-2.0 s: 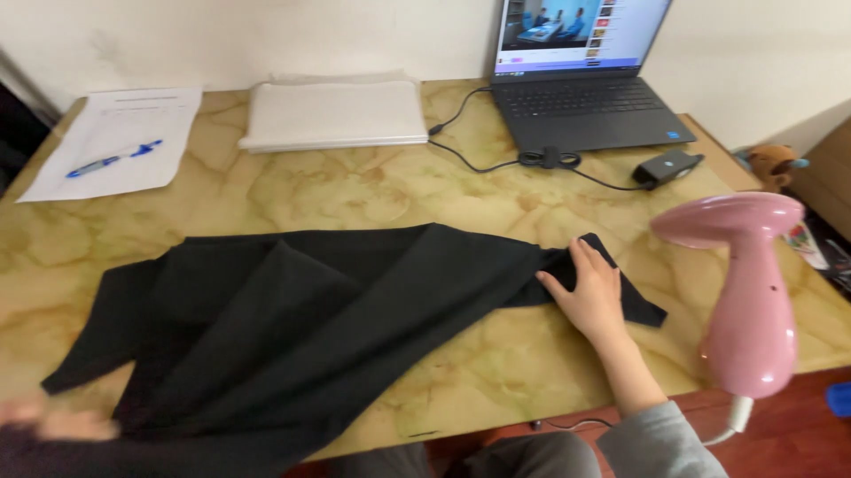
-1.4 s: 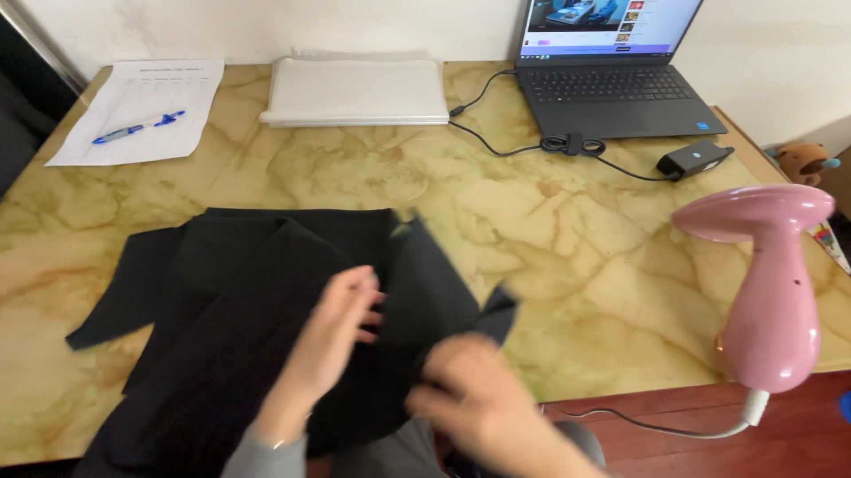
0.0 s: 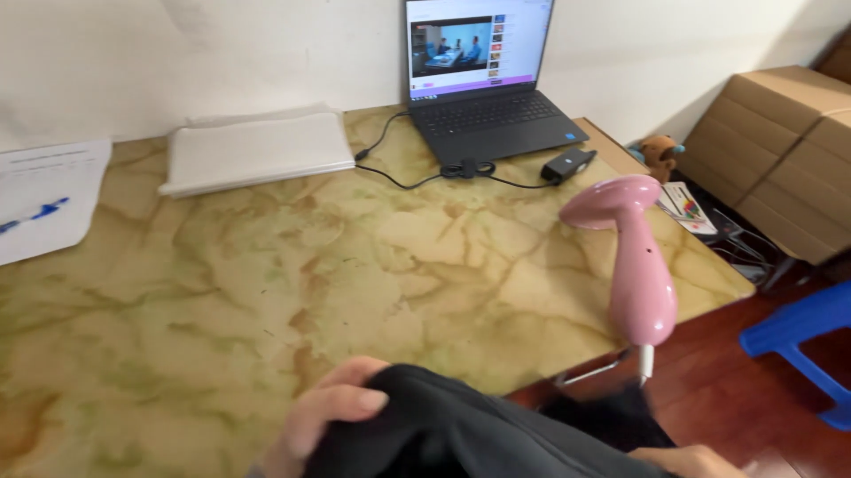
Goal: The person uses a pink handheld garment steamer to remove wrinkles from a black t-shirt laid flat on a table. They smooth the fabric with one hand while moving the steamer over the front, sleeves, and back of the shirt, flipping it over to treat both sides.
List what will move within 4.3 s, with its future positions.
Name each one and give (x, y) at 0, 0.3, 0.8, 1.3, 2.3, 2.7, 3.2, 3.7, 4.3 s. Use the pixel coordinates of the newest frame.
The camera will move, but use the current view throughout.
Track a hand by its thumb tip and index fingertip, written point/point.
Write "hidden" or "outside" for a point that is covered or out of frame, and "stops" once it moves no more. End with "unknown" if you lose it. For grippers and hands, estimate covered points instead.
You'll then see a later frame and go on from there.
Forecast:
black t-shirt: (479, 432) (457, 408) (379, 411) (370, 399) (400, 402) (400, 402) (392, 389) (250, 235) (351, 307)
left hand: (371, 399)/(396, 381) (359, 426)/(390, 388) (181, 386)/(228, 341) (76, 397)/(114, 374) (101, 398)/(109, 395) (111, 394)/(114, 392) (72, 394)/(80, 385) outside (167, 232)/(152, 244)
right hand: (626, 465)/(603, 445) (633, 421)/(618, 401) (655, 405)/(652, 405) (637, 328)/(621, 318) (638, 300)/(635, 299) (636, 300)/(633, 297) (652, 268)/(639, 261) (535, 44)/(533, 57) (432, 184)/(439, 183)

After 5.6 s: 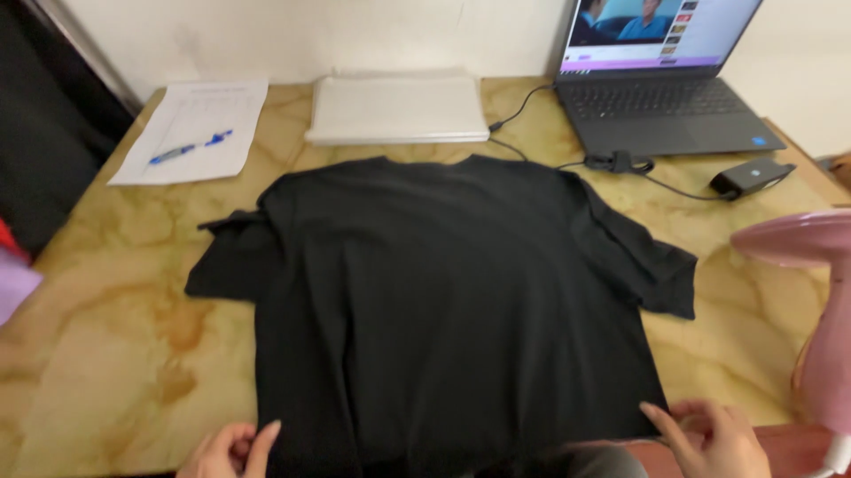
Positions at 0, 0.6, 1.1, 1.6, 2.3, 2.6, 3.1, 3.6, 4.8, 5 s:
black t-shirt: (445, 312) (445, 311) (444, 312) (448, 309) (448, 309) (448, 309) (448, 309) (437, 318) (436, 317) (431, 322)
left hand: (274, 425)/(255, 436) (209, 441)/(187, 445) unknown
right hand: (647, 414)/(678, 420) (694, 377)/(705, 392) (722, 393)/(733, 400) (674, 359)/(680, 339) (537, 207)/(556, 195) (531, 211)/(548, 186) (521, 197)/(540, 179) (476, 245)/(485, 221) stops

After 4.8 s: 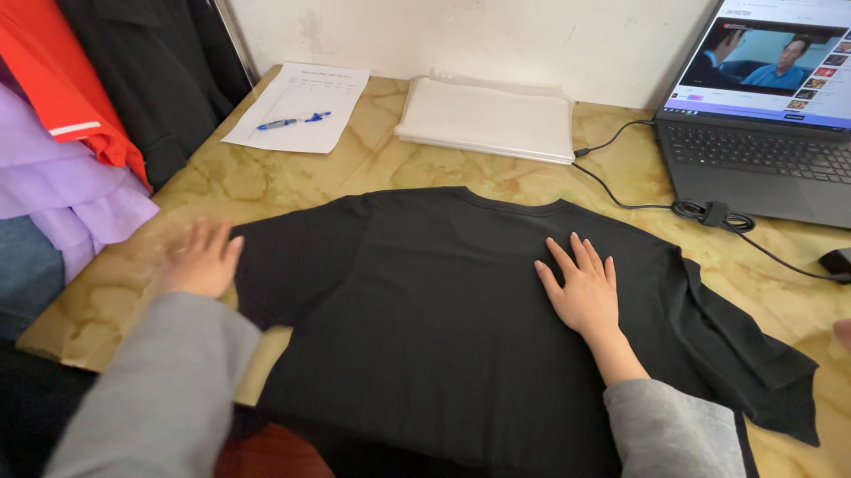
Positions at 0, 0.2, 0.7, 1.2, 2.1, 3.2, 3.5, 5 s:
black t-shirt: (479, 325) (474, 329) (487, 330) (502, 334) (467, 290) stops
pink handheld garment steamer: (844, 333) (844, 333) (844, 333) (844, 333) (844, 333) (844, 333) outside (770, 301)
left hand: (237, 235)/(225, 222) (255, 240)/(230, 221) (376, 221)/(365, 200) (481, 268)/(470, 226) (381, 217)/(365, 199) (389, 386)/(392, 351) (614, 407)/(617, 357) (656, 319)/(646, 285)
right hand: (538, 263)/(550, 244) (538, 263)/(548, 242) (680, 308)/(692, 286) (639, 312)/(650, 284) (576, 275)/(593, 252) (847, 446)/outside outside (731, 308)/(786, 276)

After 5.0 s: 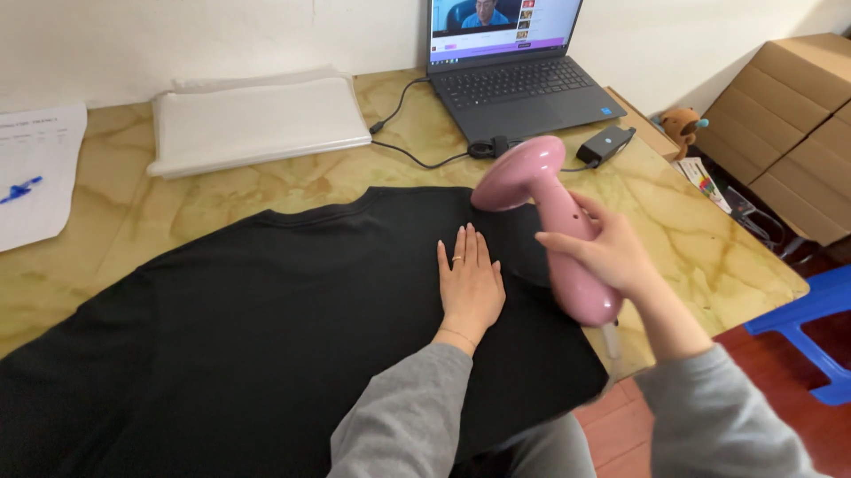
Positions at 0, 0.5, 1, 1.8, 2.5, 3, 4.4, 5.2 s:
pink handheld garment steamer: (561, 223) (660, 304) (648, 294) (675, 283) (688, 294) (600, 259) (549, 215) (609, 260)
left hand: (497, 263)/(480, 235) (498, 263)/(482, 231) (511, 269)/(494, 237) (511, 271)/(501, 241) (510, 270)/(501, 241) (514, 270)/(484, 238) (515, 274)/(483, 239) (501, 267)/(486, 239)
right hand: (540, 239)/(565, 192) (652, 336)/(659, 274) (640, 323)/(647, 263) (665, 304)/(671, 252) (672, 313)/(673, 255) (592, 284)/(608, 225) (522, 230)/(550, 185) (599, 285)/(614, 229)

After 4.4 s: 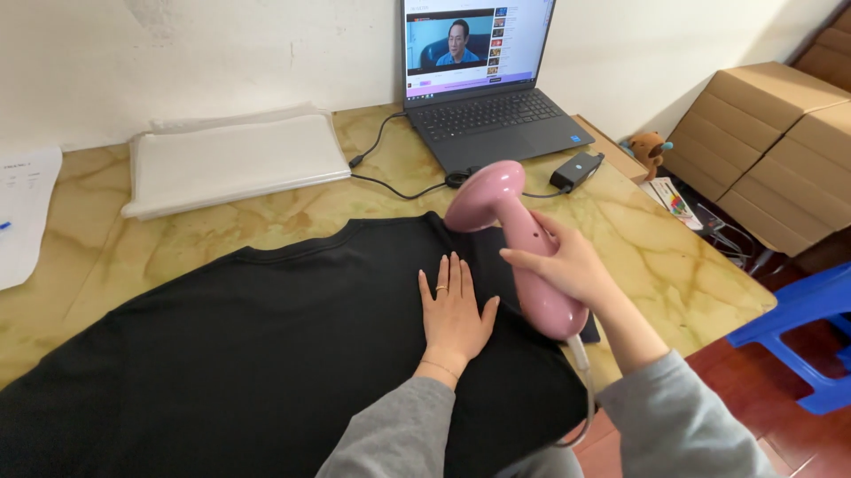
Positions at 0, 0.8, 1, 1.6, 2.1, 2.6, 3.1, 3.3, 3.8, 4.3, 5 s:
pink handheld garment steamer: (524, 239) (583, 281) (556, 256) (537, 250) (572, 276) (660, 320) (583, 292) (590, 299) (655, 308) (681, 327) (571, 281)
left hand: (497, 298)/(464, 265) (483, 291)/(467, 264) (482, 290)/(468, 264) (482, 294)/(463, 259) (483, 292)/(464, 263) (483, 291)/(462, 261) (475, 292)/(461, 259) (475, 292)/(459, 260) (478, 293)/(461, 261) (475, 294)/(463, 267) (486, 295)/(470, 267)
right hand: (498, 255)/(523, 210) (574, 306)/(586, 250) (531, 274)/(553, 223) (514, 266)/(539, 220) (548, 293)/(567, 239) (654, 351)/(645, 287) (574, 317)/(584, 262) (583, 326)/(589, 268) (647, 332)/(651, 273) (653, 354)/(665, 284) (554, 302)/(572, 240)

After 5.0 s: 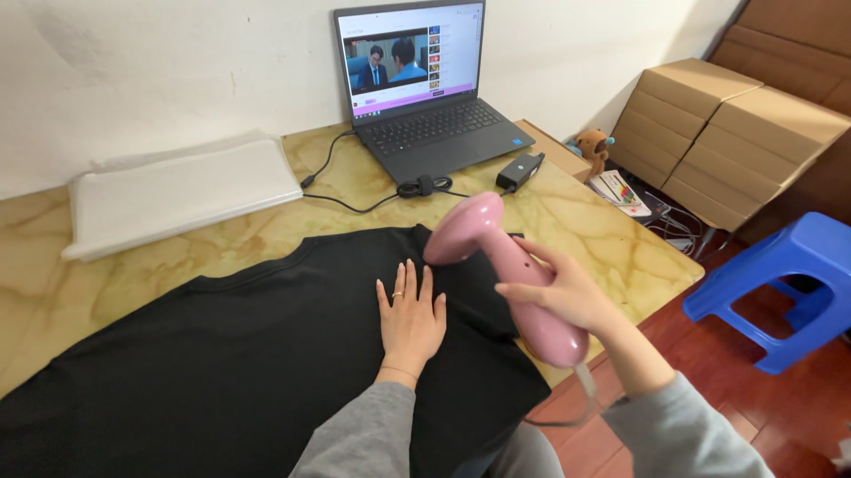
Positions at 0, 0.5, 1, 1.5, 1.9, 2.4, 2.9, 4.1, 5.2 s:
pink handheld garment steamer: (512, 270) (519, 275) (536, 293) (496, 265) (479, 249) (547, 296) (567, 270) (491, 268) (579, 270)
left hand: (443, 294)/(427, 270) (443, 295)/(423, 270) (443, 296)/(421, 269) (442, 294)/(419, 268) (442, 294)/(421, 268) (443, 293)/(419, 265) (444, 295)/(421, 266) (416, 266)/(405, 243) (490, 311)/(468, 275)
right hand: (497, 291)/(511, 232) (506, 297)/(515, 244) (515, 317)/(526, 255) (469, 277)/(486, 225) (452, 261)/(475, 216) (537, 318)/(536, 260) (547, 283)/(573, 242) (468, 285)/(489, 231) (565, 284)/(580, 238)

